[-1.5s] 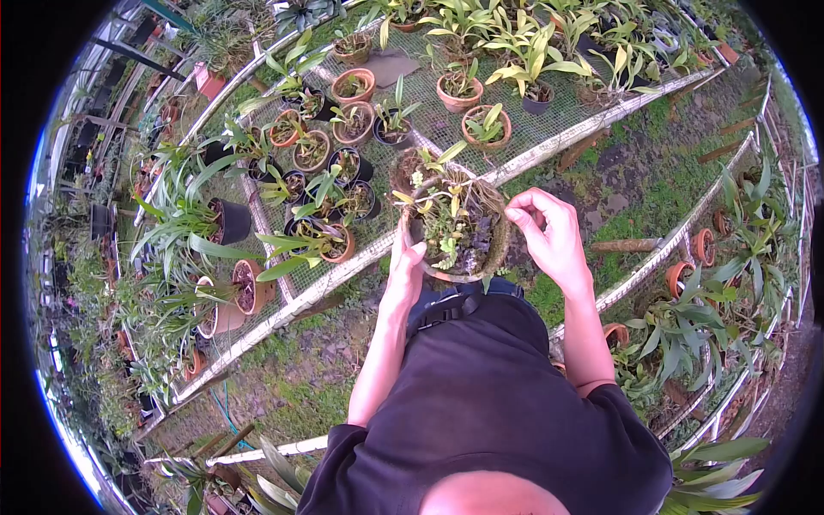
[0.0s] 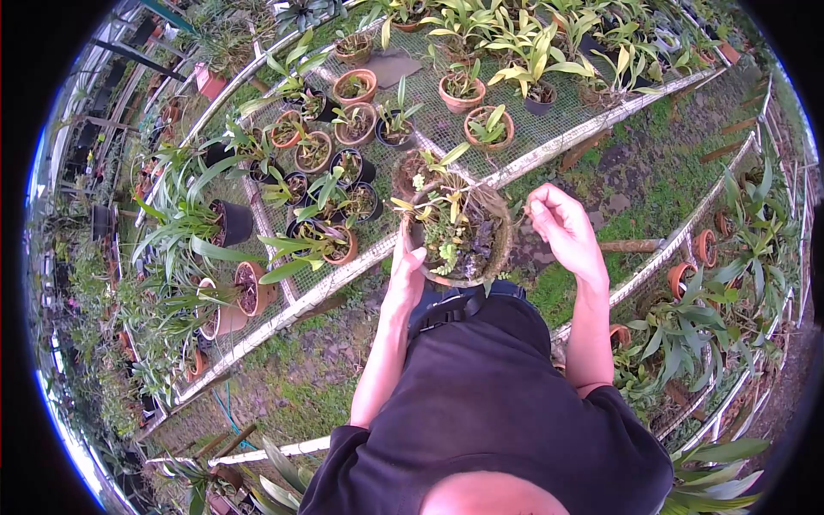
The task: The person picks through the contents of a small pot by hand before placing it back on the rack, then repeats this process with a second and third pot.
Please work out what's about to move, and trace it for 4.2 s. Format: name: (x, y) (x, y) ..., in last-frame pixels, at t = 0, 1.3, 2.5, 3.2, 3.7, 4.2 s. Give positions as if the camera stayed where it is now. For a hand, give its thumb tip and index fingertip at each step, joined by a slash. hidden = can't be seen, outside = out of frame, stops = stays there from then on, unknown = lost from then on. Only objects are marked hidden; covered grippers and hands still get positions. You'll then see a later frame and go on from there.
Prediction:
right hand: (530, 205)/(528, 214) (508, 216)/(507, 212) (510, 215)/(503, 201) (498, 215)/(498, 210) (511, 223)/(511, 213) (509, 224)/(511, 225)

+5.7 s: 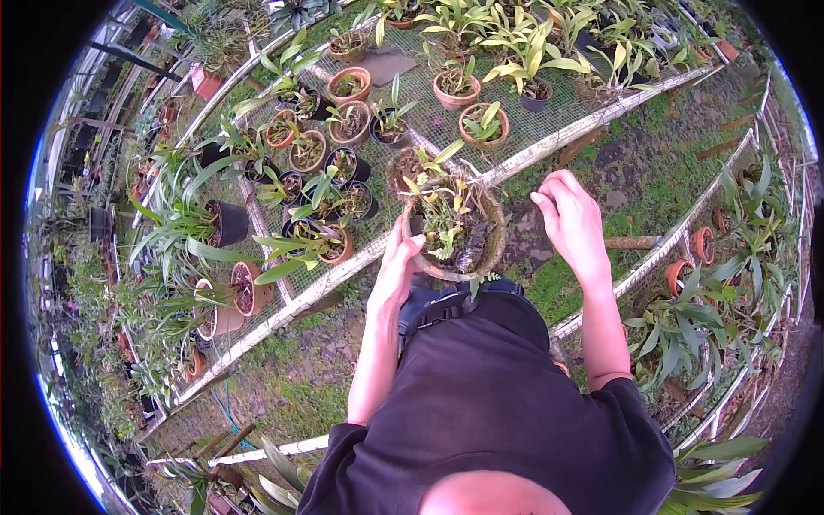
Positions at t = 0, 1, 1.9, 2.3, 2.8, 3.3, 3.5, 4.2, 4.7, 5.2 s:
small green fern sprig: hidden hidden hidden hidden hidden hidden hidden (522, 212) (541, 199) hidden
left hand: (417, 238)/(410, 206) (442, 249)/(419, 200) (446, 251)/(421, 205) (426, 249)/(405, 206) (447, 249)/(420, 196) (443, 249)/(416, 200) (443, 247)/(417, 198) (420, 241)/(404, 203) (414, 238)/(397, 203) (430, 245)/(407, 200)
right hand: (539, 198)/(547, 192) (462, 239)/(456, 225) (466, 241)/(465, 233) (536, 206)/(538, 198) (471, 238)/(463, 220) (466, 239)/(464, 233) (473, 227)/(475, 220) (538, 188)/(529, 193) (552, 185)/(553, 179) (490, 193)/(483, 182)

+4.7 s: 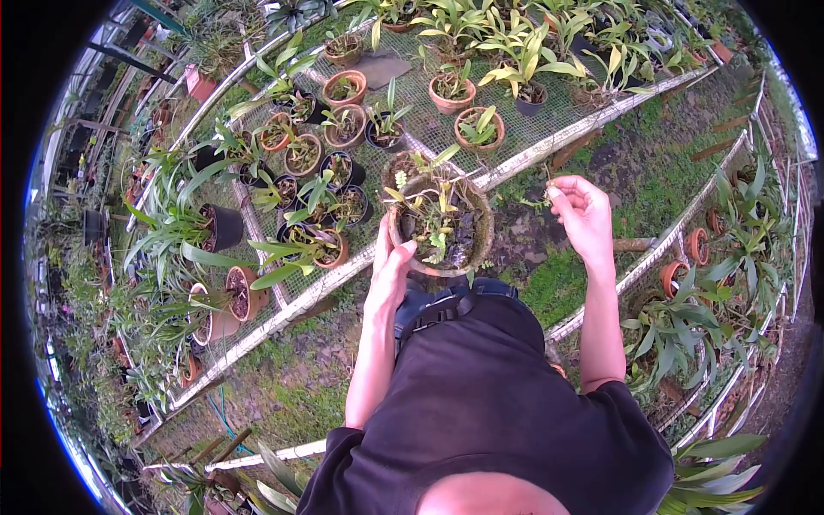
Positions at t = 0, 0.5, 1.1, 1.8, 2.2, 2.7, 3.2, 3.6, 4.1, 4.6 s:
mossy terracotta pot with orchid: (442, 227) (451, 222) (467, 250) (481, 253) (448, 236) (445, 239) (442, 241) (433, 237) (440, 237) (439, 235)
left hand: (411, 243)/(394, 208) (428, 250)/(405, 205) (399, 218)/(427, 216) (435, 243)/(443, 229) (408, 241)/(405, 244) (417, 258)/(402, 216) (410, 260)/(400, 223) (390, 257)/(393, 235) (404, 254)/(396, 222) (410, 257)/(396, 213)
right hand: (549, 189)/(550, 184) (488, 198)/(480, 186) (481, 202)/(473, 197) (488, 205)/(480, 201) (508, 206)/(512, 189) (477, 262)/(484, 244) (476, 262)/(488, 253) (515, 222)/(519, 213) (471, 277)/(476, 252) (470, 272)/(484, 251)

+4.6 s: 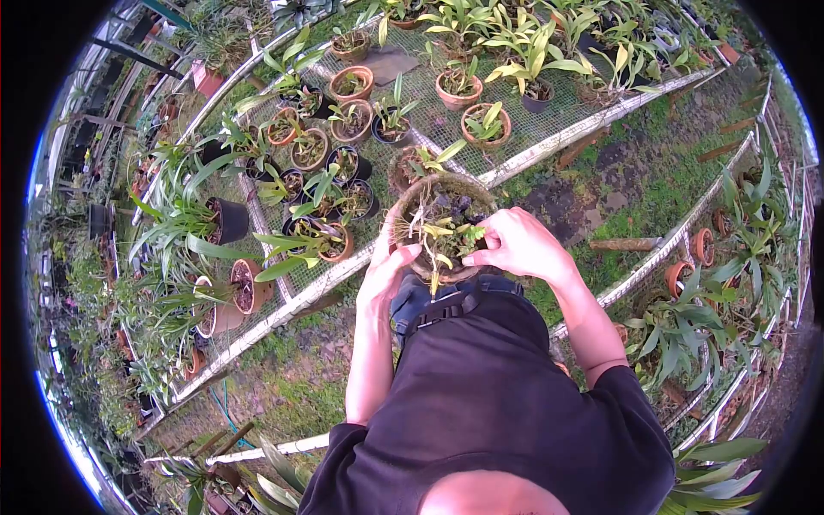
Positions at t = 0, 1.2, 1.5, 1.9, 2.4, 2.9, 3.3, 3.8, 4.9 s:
left hand: (416, 249)/(402, 206) (392, 244)/(395, 223) (405, 241)/(402, 215) (406, 245)/(403, 218) (401, 246)/(397, 215) (420, 245)/(403, 202) (424, 246)/(405, 197) (400, 244)/(392, 214) (399, 253)/(395, 223)
right hand: (475, 266)/(490, 245) (529, 206)/(530, 193) (482, 247)/(484, 235) (477, 255)/(480, 242) (522, 222)/(529, 220) (477, 259)/(485, 241) (474, 250)/(481, 233) (491, 230)/(497, 228) (472, 253)/(474, 243)

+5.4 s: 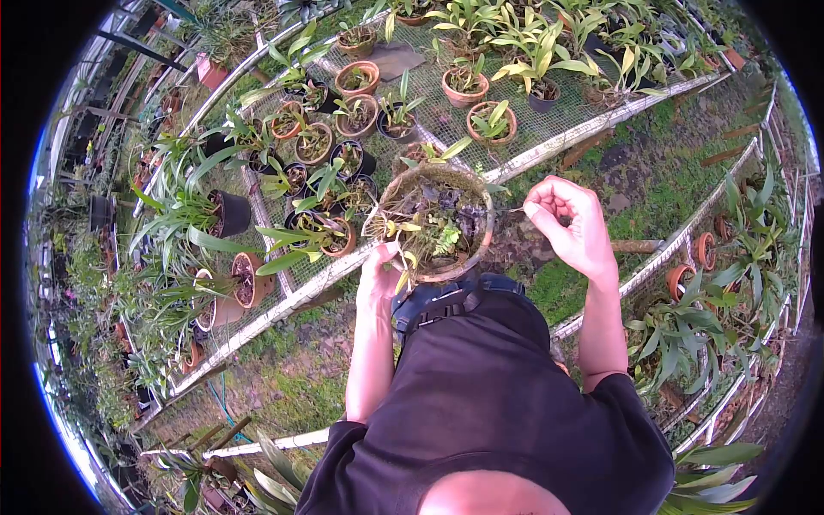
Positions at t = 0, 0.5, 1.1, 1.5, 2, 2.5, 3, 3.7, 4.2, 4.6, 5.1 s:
mossy terracotta pot with orchid: (436, 224) (447, 219) (450, 221) (451, 220) (456, 220) (454, 220) (452, 221) (452, 228) (450, 233) stops
left hand: (389, 245)/(394, 231) (410, 238)/(409, 207) (424, 244)/(413, 195) (418, 241)/(405, 202) (431, 244)/(417, 189) (428, 244)/(415, 193) (425, 246)/(410, 197) (425, 252)/(413, 201) stops
right hand: (528, 208)/(532, 207) (501, 231)/(502, 204) (474, 235)/(476, 227) (512, 203)/(512, 201) (482, 245)/(480, 224) (473, 242)/(471, 229) (475, 242)/(468, 225) (482, 252)/(474, 238) (475, 258)/(470, 237) (471, 254)/(478, 244) (473, 250)/(470, 244)

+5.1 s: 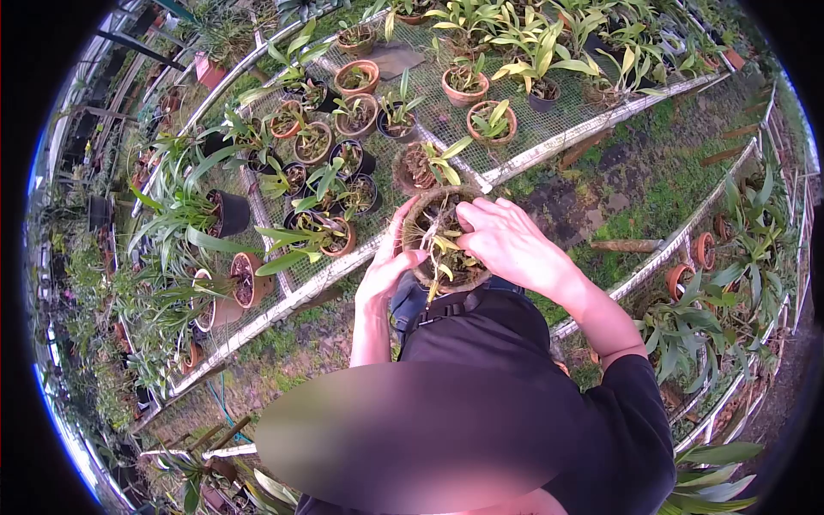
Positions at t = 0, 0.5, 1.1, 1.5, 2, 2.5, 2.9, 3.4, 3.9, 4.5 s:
mossy terracotta pot with orchid: (452, 239) (455, 241) (447, 234) stops
left hand: (423, 258)/(417, 200) (425, 259)/(422, 202) (403, 246)/(409, 228) (403, 244)/(405, 219) (418, 241)/(407, 201) (419, 248)/(410, 203) (421, 245)/(415, 205) (408, 236)/(401, 207) (424, 239)/(409, 203) (419, 244)/(406, 210)
right hand: (475, 251)/(473, 245) (483, 250)/(481, 244) (507, 231)/(510, 224) (536, 222)/(540, 216) (474, 244)/(470, 228) (466, 242)/(465, 231) (474, 235)/(476, 227) (543, 212)/(545, 200) (474, 238)/(469, 224) (476, 242)/(476, 233)

